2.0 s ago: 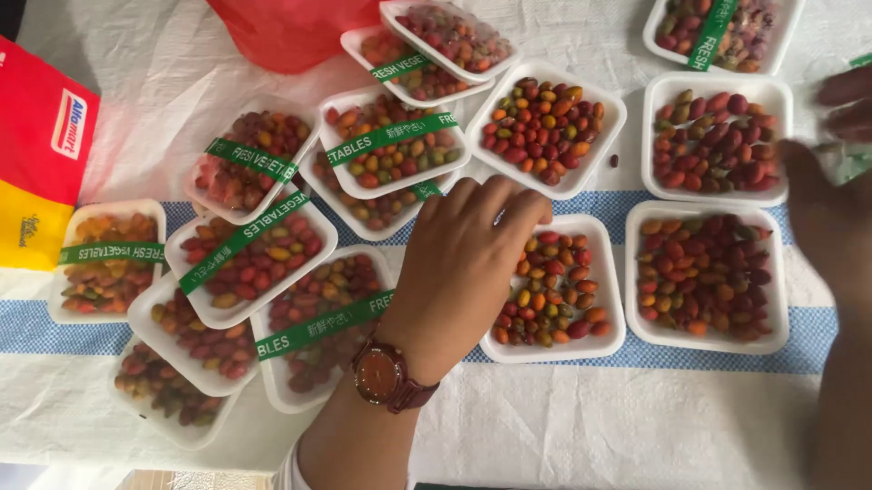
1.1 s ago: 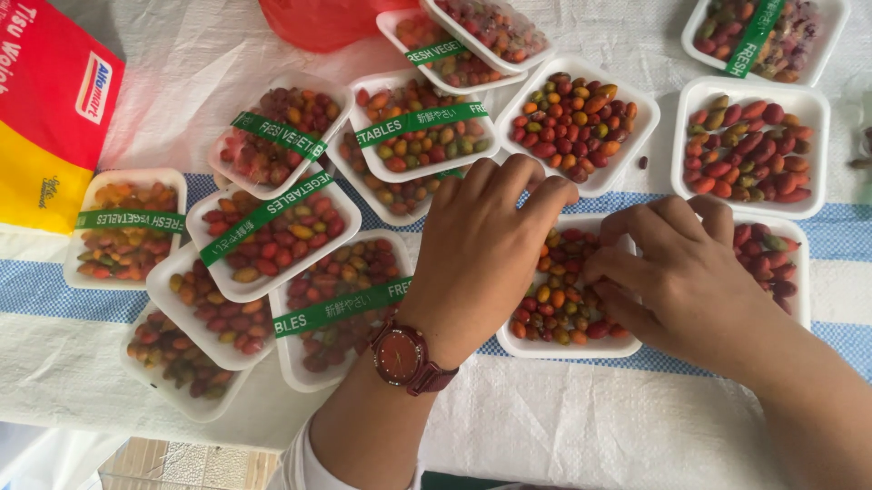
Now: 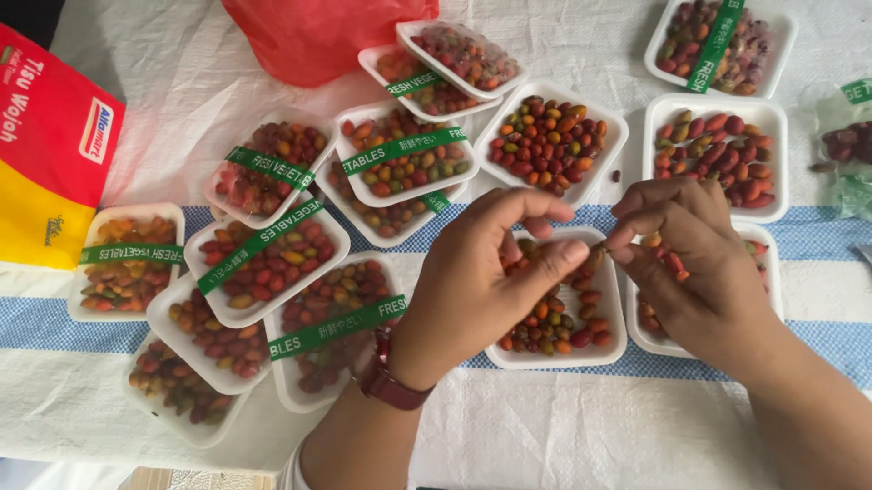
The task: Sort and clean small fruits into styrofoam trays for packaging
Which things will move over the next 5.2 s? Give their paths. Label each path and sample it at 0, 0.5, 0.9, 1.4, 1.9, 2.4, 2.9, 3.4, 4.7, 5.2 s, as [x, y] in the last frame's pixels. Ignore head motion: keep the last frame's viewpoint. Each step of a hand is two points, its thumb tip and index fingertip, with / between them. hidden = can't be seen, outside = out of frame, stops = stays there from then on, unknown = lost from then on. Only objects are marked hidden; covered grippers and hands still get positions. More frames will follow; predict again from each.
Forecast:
left hand: [580, 255]/[575, 224] [605, 278]/[586, 254] [601, 273]/[596, 262] [601, 271]/[593, 259] [584, 266]/[586, 259] [597, 276]/[575, 263] [595, 271]/[581, 266] [604, 262]/[601, 239] [490, 258]/[485, 249] [508, 309]/[489, 257]
right hand: [615, 248]/[611, 243] [614, 260]/[607, 234] [612, 254]/[600, 244] [627, 242]/[614, 248] [627, 250]/[609, 241] [635, 266]/[610, 253] [645, 253]/[622, 264] [608, 255]/[597, 258] [736, 205]/[707, 211] [630, 294]/[576, 287]

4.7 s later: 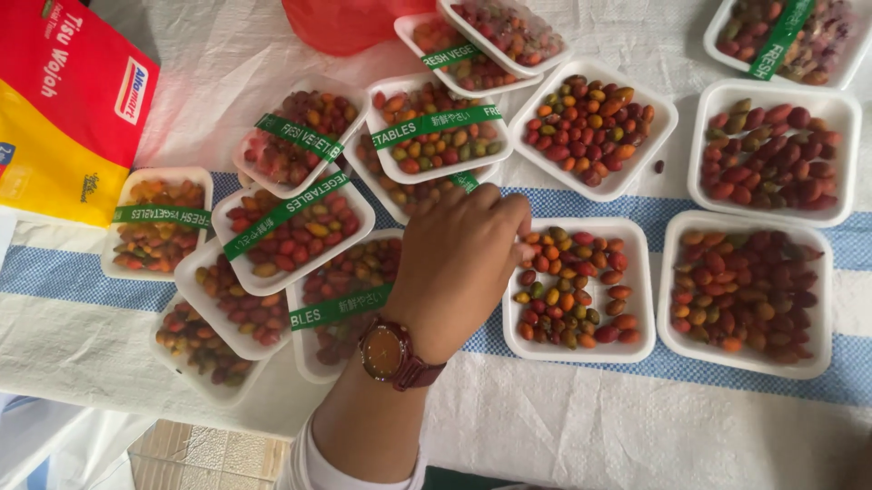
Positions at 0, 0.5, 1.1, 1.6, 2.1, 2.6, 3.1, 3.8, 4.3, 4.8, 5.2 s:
small yellow fruit: hidden hidden hidden hidden hidden hidden hidden [602, 271] [567, 254] [558, 248] [557, 238]
left hand: [520, 248]/[516, 239] [534, 302]/[520, 247] [526, 253]/[563, 230] [544, 258]/[563, 243] [546, 357]/[576, 231] [525, 294]/[548, 253] [531, 232]/[548, 226] [608, 287]/[603, 264] [571, 272]/[553, 252] [561, 262]/[547, 245] [558, 244]/[542, 238]
right hand: [797, 210]/[763, 215] [666, 297]/[608, 286] [601, 288]/[604, 225] [579, 334]/[581, 266] [634, 263]/[622, 240] [635, 263]/[627, 242] [562, 305]/[560, 296] [641, 247]/[635, 248] unknown

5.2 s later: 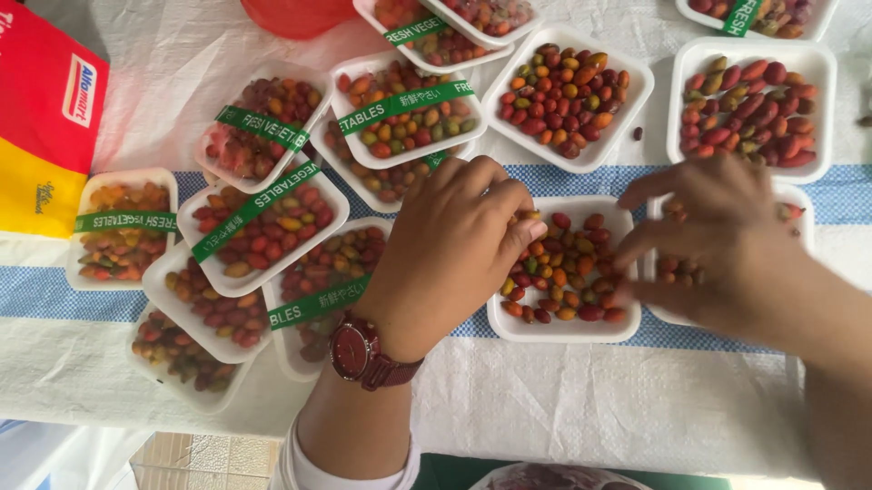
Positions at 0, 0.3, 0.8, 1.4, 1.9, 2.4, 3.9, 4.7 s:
left hand: [533, 222]/[517, 218] [532, 230]/[518, 215] [549, 257]/[539, 231] [508, 281]/[490, 273] [569, 267]/[566, 251] [585, 241]/[582, 227] [546, 246]/[544, 226] [615, 252]/[580, 256]
right hand: [621, 297]/[627, 265] [596, 279]/[612, 241] [641, 210]/[626, 202] [633, 212]/[625, 200] [609, 270]/[603, 234] [615, 262]/[609, 231] [600, 264]/[595, 245] [625, 279]/[610, 226]

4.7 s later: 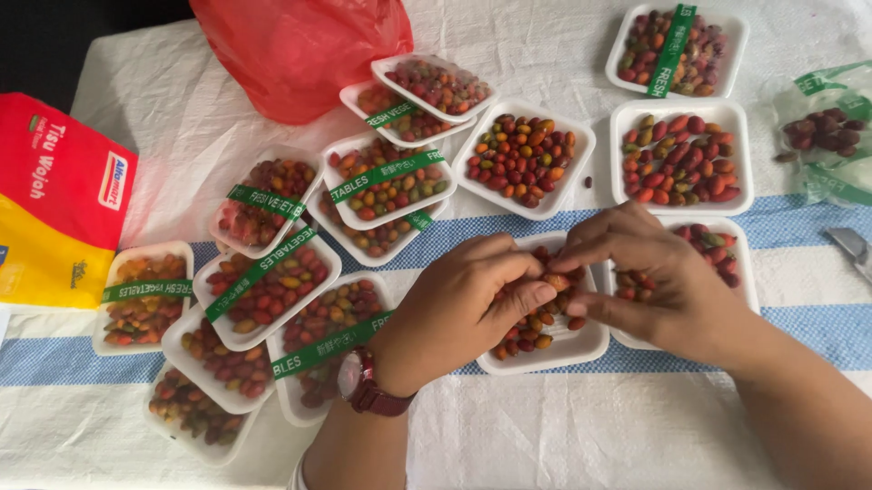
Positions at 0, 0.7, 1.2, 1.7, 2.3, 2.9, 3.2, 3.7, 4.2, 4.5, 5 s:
white foam tray of small orange, red and green fruits: [541, 304] [541, 304] [541, 304] [541, 304] [541, 304] [541, 304] [541, 304] [541, 304] [541, 304] [541, 304] [519, 356]
small red fruit: hidden hidden hidden hidden hidden hidden hidden hidden [567, 250] [549, 269] hidden
left hand: [552, 290]/[529, 295] [529, 270]/[505, 266] [455, 268]/[468, 265] [449, 271]/[478, 271] [480, 290]/[491, 267] [476, 274]/[500, 270] [470, 277]/[499, 267] [485, 271]/[508, 261] [464, 272]/[494, 243] [453, 267]/[472, 264] [464, 296]/[486, 296]
right hand: [570, 313]/[552, 268] outside [650, 229]/[603, 211] [624, 304]/[562, 282] [590, 273]/[540, 245] [570, 284]/[519, 274] [622, 273]/[549, 268] [658, 199]/[639, 194] [576, 253]/[568, 240] [552, 272]/[546, 269] [544, 287]/[537, 278]

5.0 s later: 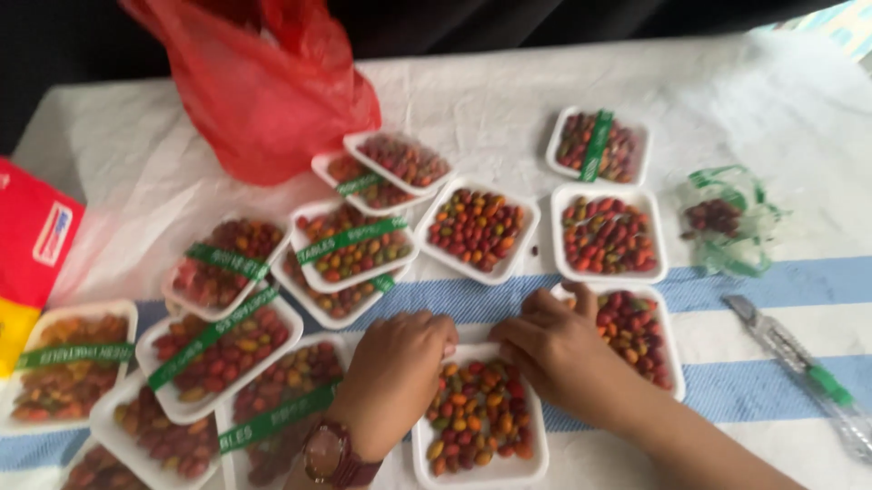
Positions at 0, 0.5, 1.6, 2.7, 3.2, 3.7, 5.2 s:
white foam tray of small orange, red and green fruits: [480, 415] [543, 330] [495, 133] stops
left hand: [427, 355]/[448, 355] [413, 279]/[417, 254] [419, 275]/[429, 260] [435, 300]/[447, 283] [425, 328]/[450, 331] [432, 329]/[459, 325] [420, 326]/[428, 327]
right hand: [502, 346]/[495, 338] [608, 280]/[583, 261] [514, 191]/[486, 173] [547, 290]/[497, 281] [639, 283]/[603, 261] [615, 296]/[576, 291] [502, 353]/[484, 342]

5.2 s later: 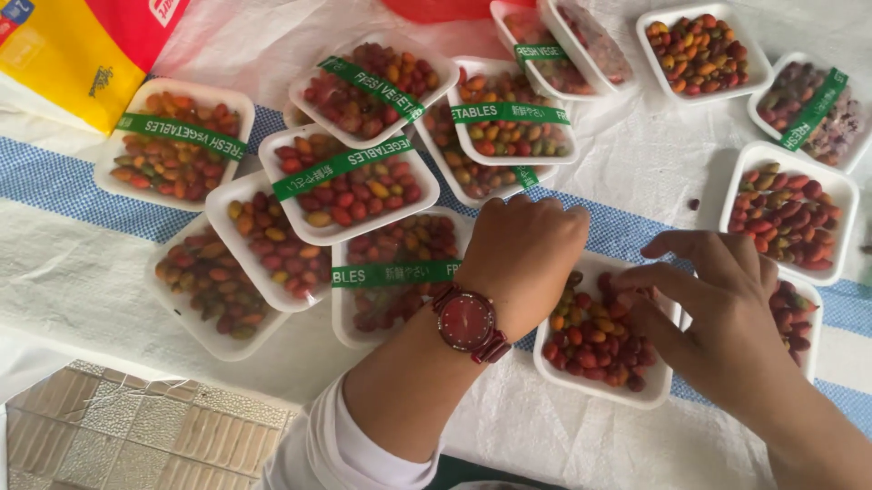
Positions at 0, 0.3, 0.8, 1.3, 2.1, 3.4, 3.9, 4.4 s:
left hand: [549, 244]/[560, 247] [552, 237]/[562, 240] [544, 235]/[558, 238] [554, 237]/[560, 238] [540, 229]/[552, 238] [569, 256]/[597, 220] [583, 260]/[597, 232] [582, 250]/[611, 257]
right hand: [637, 302]/[620, 284] [595, 289]/[589, 276] [584, 276]/[595, 268] [581, 274]/[581, 268] [790, 214]/[802, 206] [772, 253]/[784, 229] [826, 253]/[826, 230] [775, 261]/[768, 243]

